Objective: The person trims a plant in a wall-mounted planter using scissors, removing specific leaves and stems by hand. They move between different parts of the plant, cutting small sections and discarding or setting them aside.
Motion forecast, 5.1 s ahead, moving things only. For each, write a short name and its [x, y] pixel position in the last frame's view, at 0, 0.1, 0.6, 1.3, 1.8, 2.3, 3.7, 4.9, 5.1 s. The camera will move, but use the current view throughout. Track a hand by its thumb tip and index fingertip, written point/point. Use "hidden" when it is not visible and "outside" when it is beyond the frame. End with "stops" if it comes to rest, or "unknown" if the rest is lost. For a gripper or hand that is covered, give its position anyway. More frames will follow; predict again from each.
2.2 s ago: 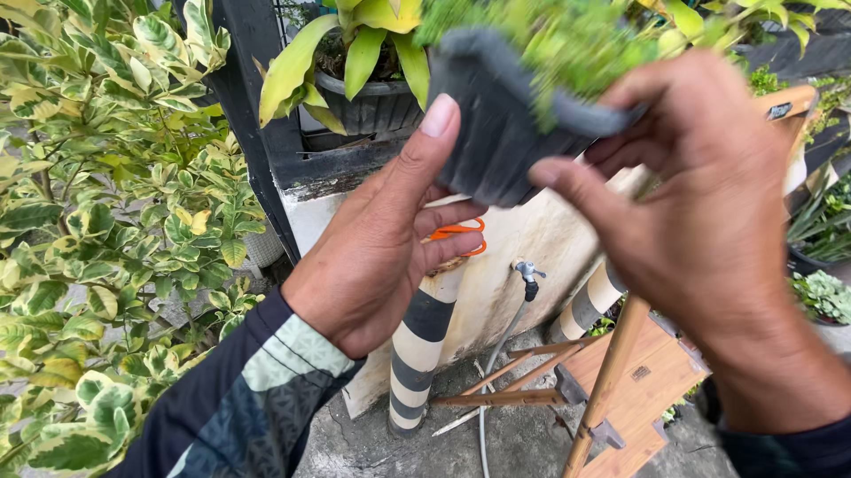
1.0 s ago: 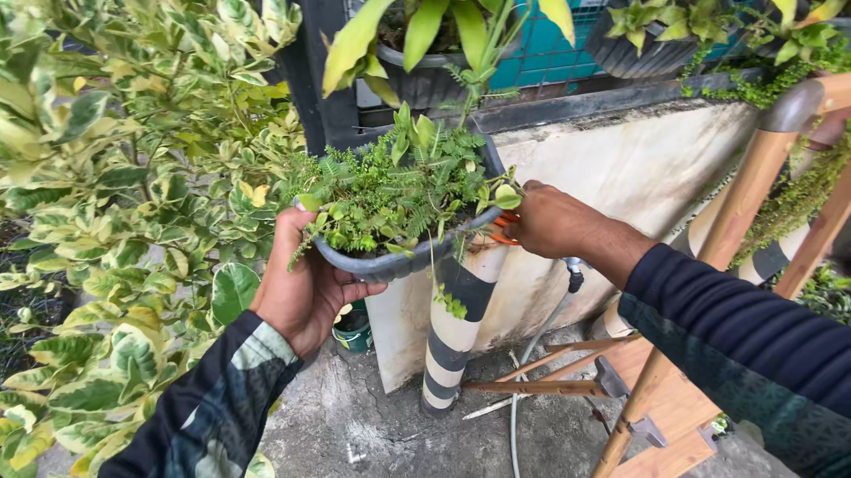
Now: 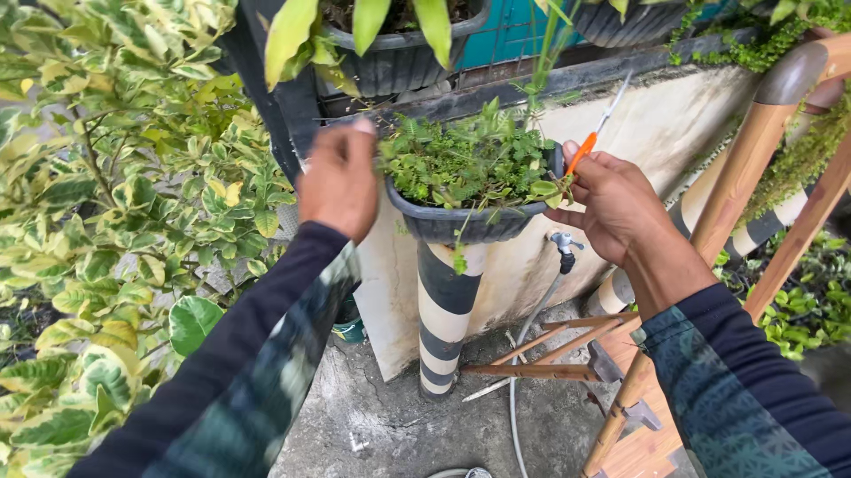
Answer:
gray plastic planter with plants: [471, 189] [474, 187] [501, 192] [506, 193] [498, 196] [490, 193] [485, 195] [489, 195] [493, 197]
clump of leafy weeds: hidden hidden hidden hidden [451, 115] [497, 100] [440, 157] hidden hidden
left hand: [367, 113]/[360, 130] [384, 125]/[380, 123] [489, 175]/[478, 183] [493, 175]/[481, 182] [459, 141]/[445, 167] [496, 96]/[494, 96] [436, 182]/[440, 176] [482, 191]/[449, 172] [473, 185]/[457, 170]
right hand: [573, 143]/[566, 159] [570, 141]/[570, 155] [563, 149]/[572, 163] [559, 152]/[570, 153] [559, 155]/[578, 156] [558, 157]/[580, 165] [563, 159]/[591, 164] stops

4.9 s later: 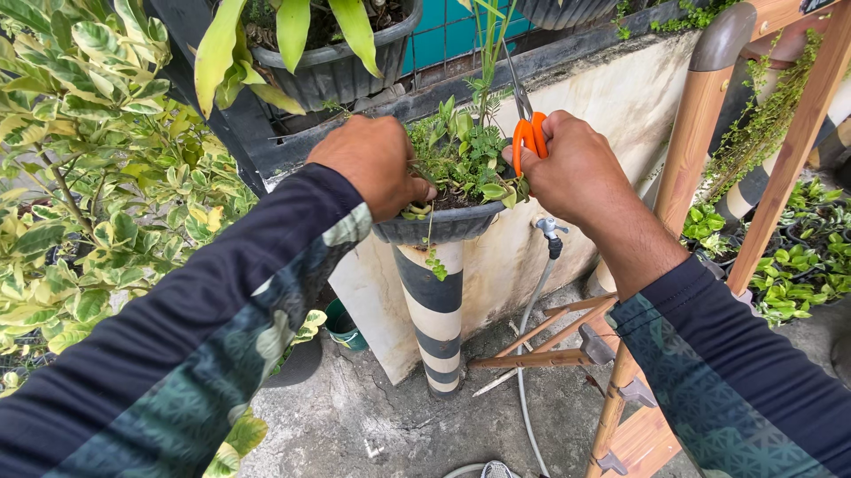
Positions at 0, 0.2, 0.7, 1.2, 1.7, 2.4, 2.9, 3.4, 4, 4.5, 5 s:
gray plastic planter with plants: [445, 194] [449, 196] [444, 193] [450, 191] [449, 190] [444, 190] [433, 188] [438, 190] [429, 195] [432, 185] [448, 169]
clump of leafy weeds: hidden hidden [397, 156] hidden hidden [385, 117] [363, 124] [381, 150] [286, 119] outside outside
left hand: [431, 191]/[399, 176] [423, 186]/[407, 173] [401, 179]/[393, 170] [415, 196]/[411, 178] [415, 192]/[409, 177] [384, 151]/[388, 146] [349, 133]/[360, 149] [373, 176]/[368, 165] [313, 134]/[306, 144] outside outside
right hand: [512, 149]/[535, 149] [511, 153]/[538, 153] [516, 149]/[536, 148] [518, 149]/[540, 149] [515, 147]/[538, 145] [521, 150]/[544, 149] [514, 150]/[540, 150] [517, 151]/[541, 150] [512, 157]/[531, 152] [507, 158]/[519, 148] [524, 145]/[537, 131]

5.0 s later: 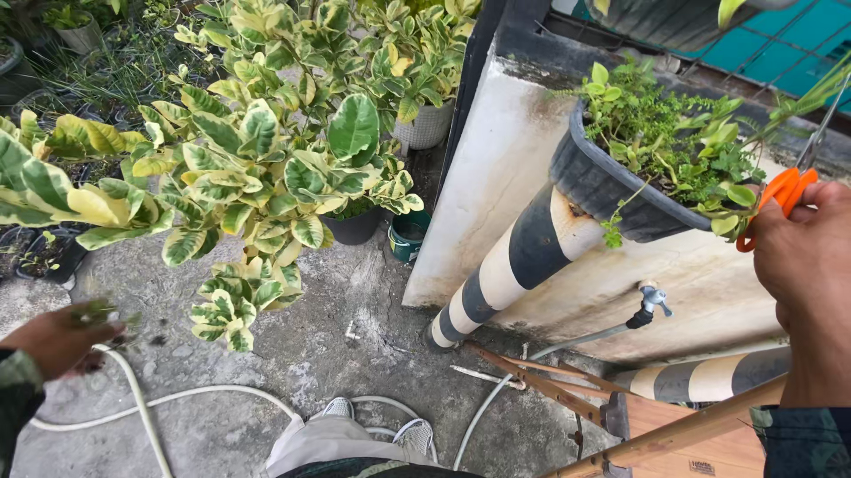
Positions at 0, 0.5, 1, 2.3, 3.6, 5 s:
left hand: [125, 329]/[114, 310] [157, 355]/[181, 336] [600, 106]/[576, 108] [651, 89]/[606, 84] [624, 120]/[634, 128] [683, 32]/[647, 47]

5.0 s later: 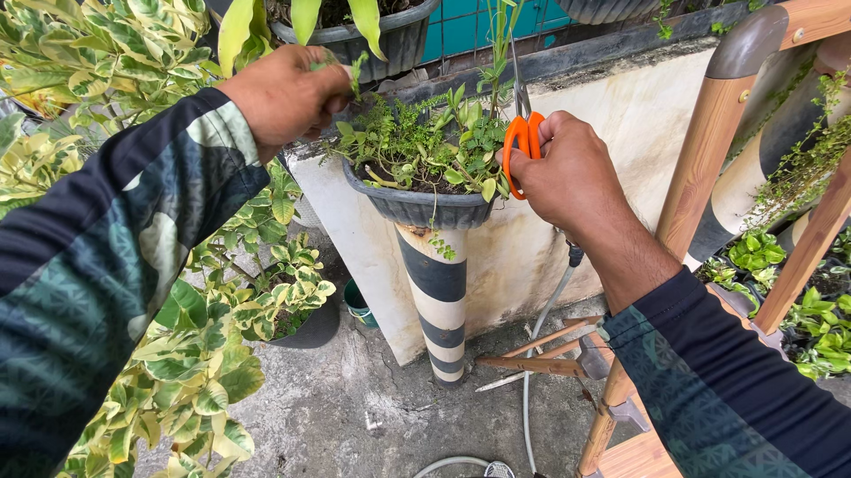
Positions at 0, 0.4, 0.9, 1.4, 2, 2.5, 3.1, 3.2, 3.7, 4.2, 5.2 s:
orange-handled scissors: [521, 127] [520, 126] [521, 127] [521, 127] [521, 126] [518, 126] [448, 61] [415, 74] [423, 76] [432, 78] [409, 94]
small green weed sprigs: [348, 77] [360, 90] hidden hidden [394, 65] [385, 59] [382, 79] [374, 86] [328, 63] [401, 94] [316, 347]
left hand: [358, 81]/[350, 102] [351, 74]/[352, 76] [381, 148]/[365, 122] [377, 148]/[371, 132] [388, 97]/[381, 91] [379, 87]/[375, 86] [387, 109]/[374, 112] [388, 107]/[377, 113] [337, 87]/[343, 98] [407, 122]/[399, 94] [320, 356]/[321, 388]
right hand: [512, 160]/[533, 153] [511, 158]/[535, 152] [512, 158]/[536, 153] [513, 159]/[536, 157] [512, 157]/[534, 151] [511, 157]/[535, 152] [458, 85]/[480, 71] [428, 98]/[446, 73] [433, 111]/[435, 97] [426, 115]/[428, 92] [397, 132]/[408, 107]

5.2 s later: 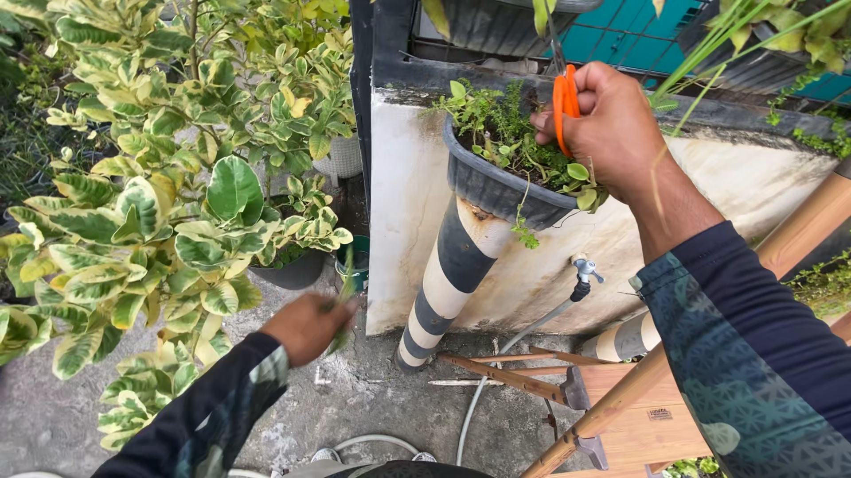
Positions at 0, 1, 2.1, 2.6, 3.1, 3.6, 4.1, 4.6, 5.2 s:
orange-handled scissors: [564, 88] [609, 88] [614, 90] [615, 94] [610, 92] stops
tuft of weeds with roots: hidden hidden [549, 94] [544, 71] [541, 85] [531, 116] [535, 104] [532, 114] [527, 120]
left hand: [349, 305]/[336, 335] [542, 129]/[534, 110] [541, 137]/[535, 108] [538, 74]/[535, 78] [567, 87]/[548, 79] [526, 139]/[531, 118] [547, 117]/[532, 108] [529, 140]/[529, 113] [527, 137]/[529, 122]
right hand: [533, 120]/[554, 100] [596, 118]/[607, 102] [596, 119]/[613, 110] [599, 118]/[618, 110] [598, 122]/[621, 114] stops

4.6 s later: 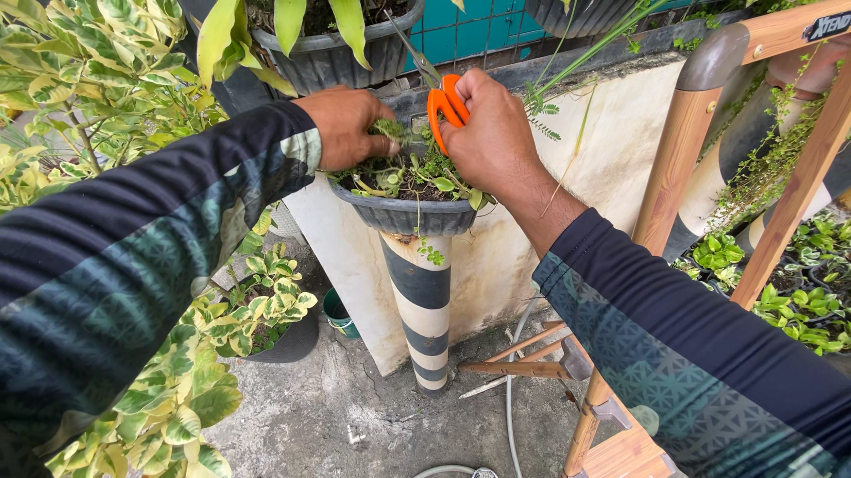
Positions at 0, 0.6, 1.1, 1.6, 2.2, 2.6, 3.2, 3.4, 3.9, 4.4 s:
tuft of weeds with roots: [391, 133] [388, 140] [390, 136] [358, 79] [383, 129] [369, 58] [377, 132] [377, 136] [368, 99] [346, 64]
left hand: [395, 158]/[391, 132] [392, 156]/[395, 140] [383, 155]/[388, 135] [364, 92]/[368, 81] [370, 145]/[348, 139] [362, 90]/[370, 82] [366, 160]/[339, 130] [364, 162]/[348, 130] [378, 129]/[363, 108] [371, 87]/[338, 105]

